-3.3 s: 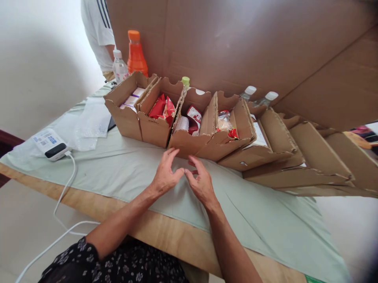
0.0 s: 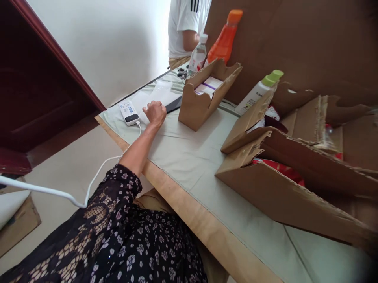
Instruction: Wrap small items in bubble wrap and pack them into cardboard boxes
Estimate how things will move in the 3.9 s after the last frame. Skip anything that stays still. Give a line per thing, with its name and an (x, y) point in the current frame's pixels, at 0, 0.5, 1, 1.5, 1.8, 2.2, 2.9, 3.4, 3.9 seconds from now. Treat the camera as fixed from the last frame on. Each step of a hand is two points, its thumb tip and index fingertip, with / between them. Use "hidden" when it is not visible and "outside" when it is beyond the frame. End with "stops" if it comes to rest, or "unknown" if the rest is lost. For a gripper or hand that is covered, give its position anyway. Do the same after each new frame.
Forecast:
wide bubble wrap sheet: (148, 102) (210, 218) (241, 232) (224, 227) (230, 220) (207, 213) (196, 167) (186, 158) (166, 134)
left hand: (161, 107)/(163, 107) (205, 215)/(193, 206) (213, 235)/(205, 219) (214, 235)/(211, 221) (198, 192)/(197, 179) (190, 206)/(198, 198) (162, 132)/(163, 125) (152, 115)/(151, 112) (173, 159)/(185, 153)

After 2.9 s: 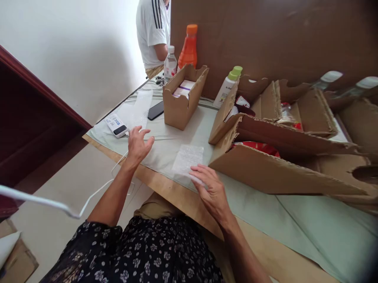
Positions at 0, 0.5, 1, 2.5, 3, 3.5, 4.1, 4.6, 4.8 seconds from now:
wide bubble wrap sheet: (188, 162) (178, 156) (155, 138) stops
narrow bubble wrap sheet: (141, 110) (141, 108) (143, 143) (224, 212) (219, 206) (218, 199) (214, 192) (233, 226) (273, 235)
left hand: (151, 137)/(151, 131) (139, 124)/(138, 121) (164, 157)/(173, 149) (204, 227)/(212, 203) (201, 222)/(209, 210) (203, 206)/(205, 198) (204, 195)/(203, 181) (225, 226)/(237, 210) (239, 225)/(256, 198)
right hand: (196, 179)/(188, 174) (184, 156)/(176, 153) (185, 173)/(183, 151) (227, 233)/(227, 227) (224, 244)/(215, 232) (223, 230)/(220, 219) (220, 208)/(217, 198) (229, 233)/(236, 206) (288, 241)/(285, 225)

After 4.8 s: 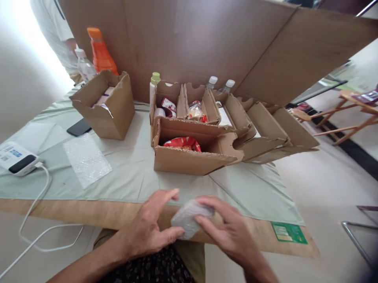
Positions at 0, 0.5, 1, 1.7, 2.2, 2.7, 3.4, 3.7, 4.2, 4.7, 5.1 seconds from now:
cardboard box with bright red snack bags: (192, 149) (196, 143) (195, 144) (211, 157) (267, 152) (208, 162) (111, 153) (109, 149) (121, 137) (135, 106) (135, 106)
narrow bubble wrap sheet: (190, 218) (210, 146) (209, 147) (232, 156) (275, 141) (225, 154) (132, 133) (127, 129) (131, 120) (138, 95) (138, 95)
left hand: (174, 219)/(178, 188) (169, 169)/(167, 145) (163, 166)/(147, 140) (178, 184)/(158, 136) (188, 203)/(158, 126) (162, 201)/(134, 150) (122, 213)/(92, 191) (122, 209)/(95, 189) (134, 194)/(114, 170) (147, 165)/(149, 154) (115, 187)/(122, 179)
right hand: (204, 214)/(201, 201) (215, 147)/(221, 147) (245, 142)/(245, 142) (242, 190)/(236, 176) unknown

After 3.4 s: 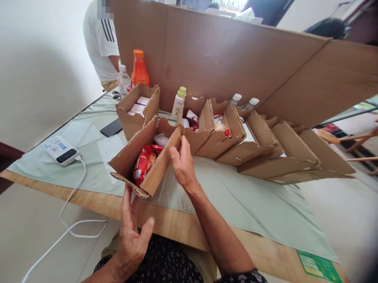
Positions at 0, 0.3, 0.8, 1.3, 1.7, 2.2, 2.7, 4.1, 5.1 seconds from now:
cardboard box with bright red snack bags: (148, 157) (147, 153) (155, 143) (167, 116) stops
cardboard box with white and purple packs: (139, 108) (139, 108) (139, 108) (139, 108) (139, 111) (125, 131) (200, 171) (217, 162) (217, 162)
wide bubble wrap sheet: (110, 151) (110, 151) (110, 151) (110, 151) (110, 151) (100, 175) (87, 211) (130, 226) (191, 203)
narrow bubble wrap sheet: (161, 140) (156, 136) (159, 127) (166, 106) stops
left hand: (151, 213)/(127, 189) (150, 210)/(130, 187) (161, 197)/(146, 172) (170, 172)/(173, 161) (141, 188)/(147, 182) (100, 182)/(94, 176) (161, 184)/(159, 169) (163, 201)/(168, 202) (185, 214)/(187, 194)
right hand: (171, 146)/(179, 133) (171, 152)/(171, 139) (175, 159)/(173, 149) (171, 166)/(167, 164) (138, 129)/(132, 113) (128, 146)/(125, 152) (238, 174)/(229, 170) (159, 214)/(161, 189) (184, 205)/(185, 189)

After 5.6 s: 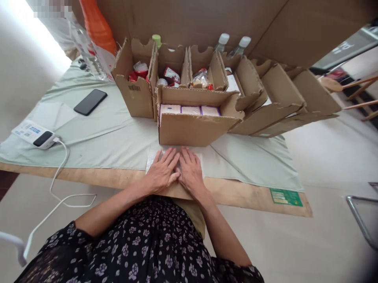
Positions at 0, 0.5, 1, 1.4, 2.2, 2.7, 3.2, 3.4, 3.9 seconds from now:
cardboard box with white and purple packs: (195, 119) (195, 119) (195, 119) (195, 119) (195, 119) (195, 119) (195, 119) (195, 119) (212, 136)
wide bubble wrap sheet: (174, 164) (177, 165) (176, 165) (181, 174) (259, 68) (198, 109) (197, 108) (201, 104) (209, 132)
left hand: (177, 173)/(178, 156) (168, 182)/(173, 170) (154, 160)/(154, 160) (158, 177)/(159, 164) (166, 106)/(175, 77) (173, 105)/(166, 114) (183, 101)/(180, 110) (165, 100)/(160, 82) (178, 142)/(159, 111)
right hand: (179, 166)/(178, 154) (184, 178)/(180, 168) (196, 162)/(196, 162) (202, 173)/(204, 159) (288, 113)/(285, 94) unknown

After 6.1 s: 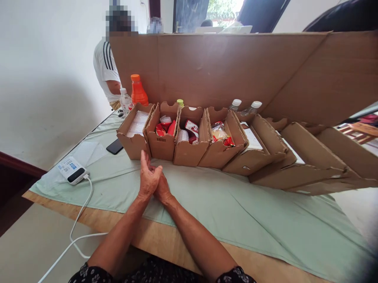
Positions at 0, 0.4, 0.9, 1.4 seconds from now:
left hand: (159, 166)/(143, 150) (159, 146)/(158, 130) (158, 145)/(159, 143) (175, 167)/(169, 147)
right hand: (149, 176)/(144, 171) (149, 180)/(145, 176) (149, 180)/(143, 177) (142, 203)/(145, 204)

